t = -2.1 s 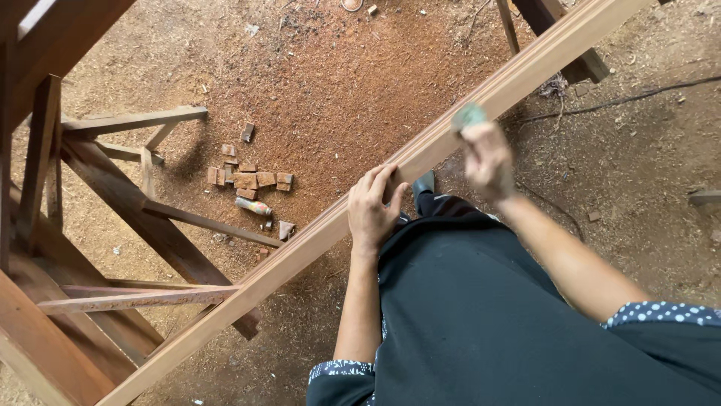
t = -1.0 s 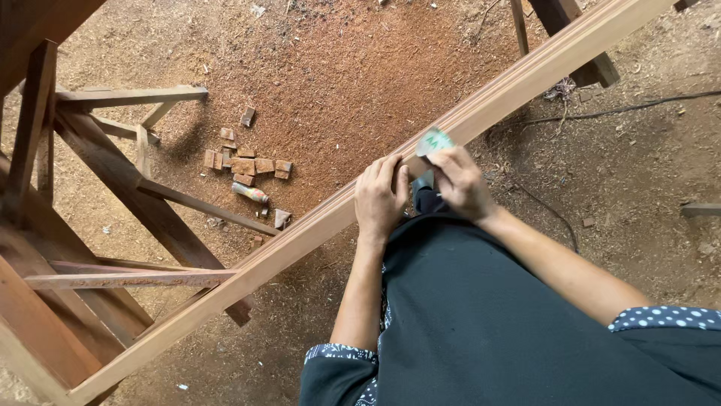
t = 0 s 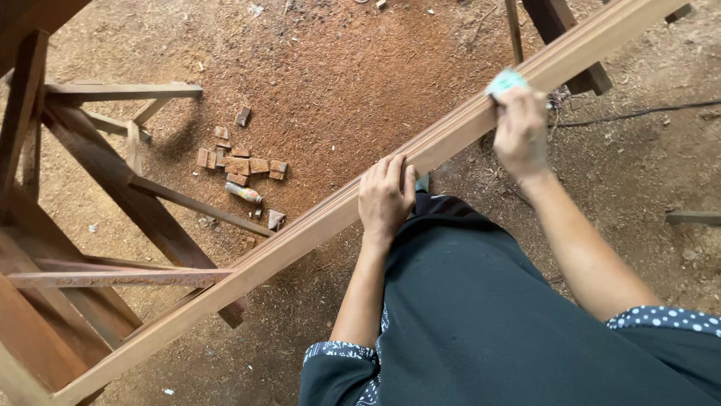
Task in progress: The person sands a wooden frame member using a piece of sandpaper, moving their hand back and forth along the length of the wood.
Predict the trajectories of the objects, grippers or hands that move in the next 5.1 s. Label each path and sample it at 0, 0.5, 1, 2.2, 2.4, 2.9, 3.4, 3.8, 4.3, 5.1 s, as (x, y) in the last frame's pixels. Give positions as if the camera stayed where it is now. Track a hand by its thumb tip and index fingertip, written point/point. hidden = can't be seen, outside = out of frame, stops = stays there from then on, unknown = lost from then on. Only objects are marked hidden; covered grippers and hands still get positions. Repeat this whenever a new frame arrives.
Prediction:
green-backed sandpaper piece: (507, 86) (433, 132) (433, 155) (427, 146) (389, 178) (416, 159) (427, 165) (426, 163) (452, 146) (458, 151)
left hand: (410, 167)/(401, 155) (379, 172)/(372, 162) (354, 186)/(356, 185) (359, 204)/(350, 178) (369, 205)/(357, 179) (366, 201)/(352, 181) (375, 204)/(360, 192) (377, 194)/(366, 189) (377, 195)/(362, 186) (375, 214)/(354, 195)
right hand: (504, 105)/(497, 94) (448, 147)/(429, 144) (443, 172)/(432, 163) (414, 172)/(414, 160) (394, 197)/(388, 184) (410, 181)/(406, 172) (429, 187)/(422, 175) (431, 185)/(419, 174) (451, 170)/(441, 159) (460, 170)/(450, 161)

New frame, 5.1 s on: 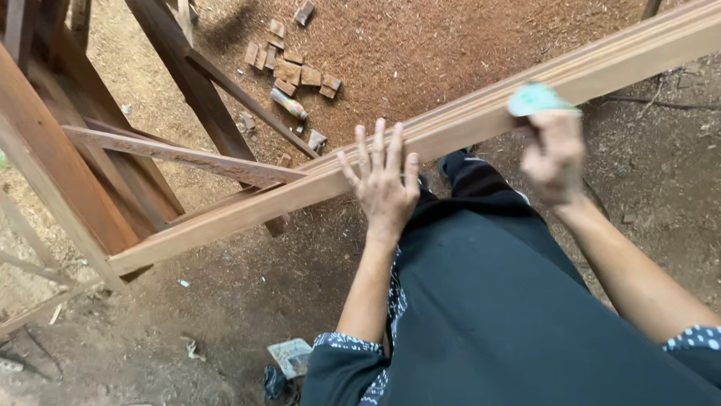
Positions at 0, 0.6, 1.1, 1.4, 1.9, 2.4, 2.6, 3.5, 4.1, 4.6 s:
green-backed sandpaper piece: (537, 103) (519, 116) (483, 129) (489, 125) (475, 132) (539, 105) (493, 124) (529, 93) (493, 124) (479, 128)
left hand: (415, 154)/(397, 126) (426, 155)/(415, 130) (421, 153)/(410, 129) (420, 153)/(409, 130) (420, 153)/(409, 133) (420, 154)/(409, 135) (421, 153)/(412, 134) (419, 156)/(411, 135) (413, 157)/(400, 136) (415, 152)/(403, 132)
right hand: (530, 127)/(523, 112) (506, 144)/(501, 136) (476, 153)/(479, 151) (482, 149)/(480, 149) (481, 162)/(473, 148) (526, 133)/(526, 123) (493, 149)/(490, 139) (513, 117)/(498, 103) (478, 149)/(485, 146) (481, 152)/(480, 143)

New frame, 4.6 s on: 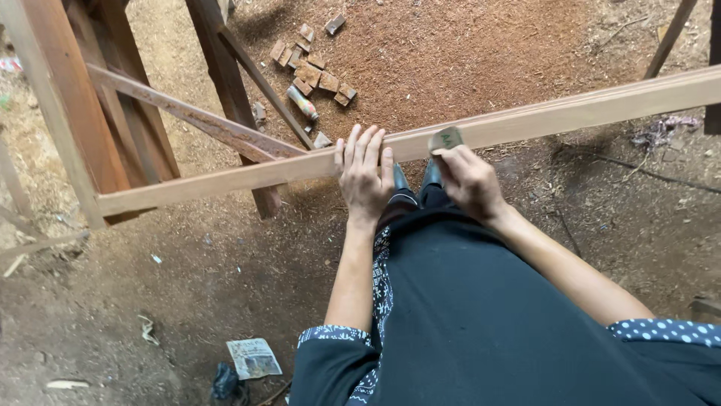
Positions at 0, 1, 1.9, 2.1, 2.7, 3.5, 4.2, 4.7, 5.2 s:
green-backed sandpaper piece: (446, 140) (439, 130) (388, 138) (437, 124) (394, 136) (405, 134) (362, 134) (392, 121) (412, 125)
left hand: (388, 149)/(381, 130) (352, 153)/(349, 131) (351, 155)/(350, 134) (353, 156)/(353, 134) (355, 157)/(355, 135) (336, 152)/(332, 133) (324, 144)/(321, 130) (324, 143)/(323, 137) (327, 167)/(320, 142)
right hand: (444, 162)/(444, 153) (420, 144)/(423, 147) (376, 160)/(378, 155) (418, 148)/(412, 134) (403, 162)/(398, 156) (408, 148)/(390, 142) (360, 159)/(353, 149) (390, 140)/(383, 128) (404, 146)/(402, 139)

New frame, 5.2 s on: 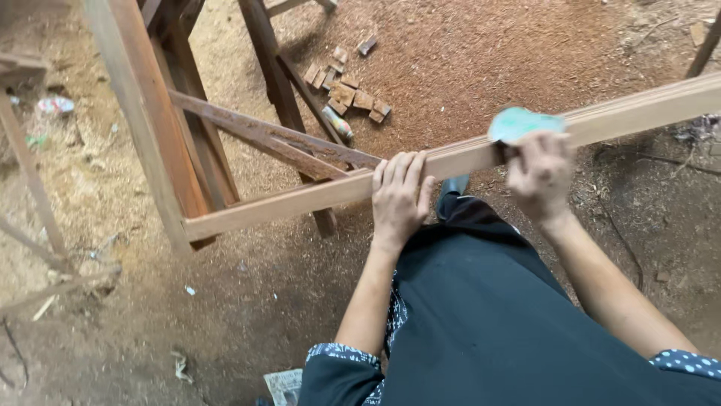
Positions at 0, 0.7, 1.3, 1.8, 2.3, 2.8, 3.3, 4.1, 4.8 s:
green-backed sandpaper piece: (524, 125) (509, 138) (441, 156) (508, 136) (531, 129) (480, 128) (440, 140) (411, 151) (414, 151)
left hand: (432, 177)/(422, 152) (422, 179)/(410, 147) (422, 174)/(416, 148) (421, 165)/(408, 143) (425, 158)/(420, 137) (426, 161)/(422, 141) (422, 160)/(414, 141) (362, 179)/(348, 159) (343, 189)/(332, 169)
right hand: (514, 148)/(513, 141) (490, 149)/(491, 151) (438, 178)/(441, 166) (488, 154)/(489, 150) (515, 147)/(512, 144) (487, 158)/(476, 142) (445, 162)/(441, 155) (409, 177)/(390, 162) (405, 176)/(397, 164)

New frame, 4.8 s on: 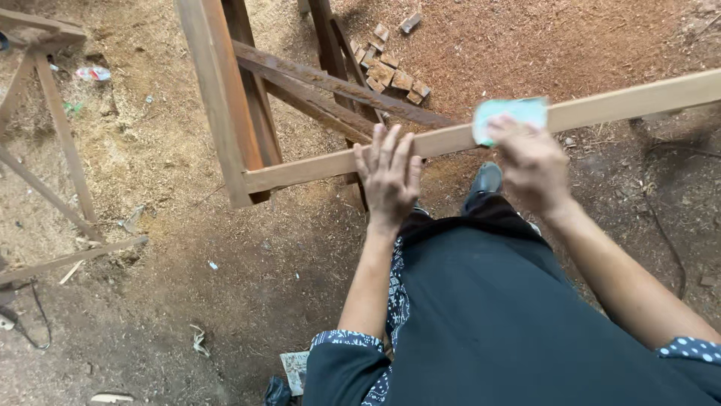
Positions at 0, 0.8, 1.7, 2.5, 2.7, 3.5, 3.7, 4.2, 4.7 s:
green-backed sandpaper piece: (509, 117) (528, 106) (430, 132) (443, 121) (476, 107) (457, 116) (462, 115) (440, 126) (436, 123)
left hand: (421, 156)/(410, 135) (404, 167)/(388, 139) (409, 161)/(390, 137) (404, 158)/(388, 132) (401, 156)/(386, 132) (402, 159)/(387, 132) (401, 160)/(385, 130) (393, 150)/(378, 126) (391, 149)/(377, 124)
right hand: (495, 144)/(487, 131) (519, 121)/(505, 103) (444, 156)/(433, 146) (449, 152)/(441, 144) (473, 127)/(465, 119) (460, 137)/(456, 129) (442, 152)/(449, 125) (423, 161)/(420, 134) (428, 160)/(421, 131)

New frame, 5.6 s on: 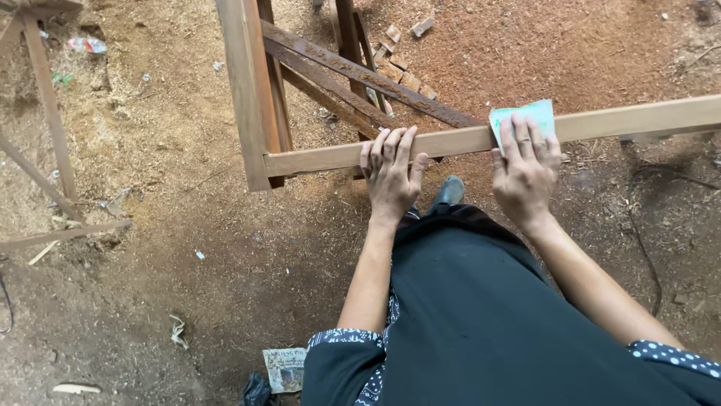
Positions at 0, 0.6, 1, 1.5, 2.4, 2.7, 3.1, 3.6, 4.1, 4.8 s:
green-backed sandpaper piece: (522, 123) (498, 125) (505, 126) (510, 117) (481, 129) (515, 117) (469, 131) (473, 133) (492, 120) (513, 119)
right hand: (497, 148)/(506, 125) (484, 149)/(479, 144) (493, 151)/(486, 141) (492, 137)/(494, 122) (466, 162)/(463, 140) (486, 146)/(487, 125) (455, 158)/(458, 150) (469, 166)/(462, 152) (477, 148)/(476, 129) (493, 145)/(497, 126)

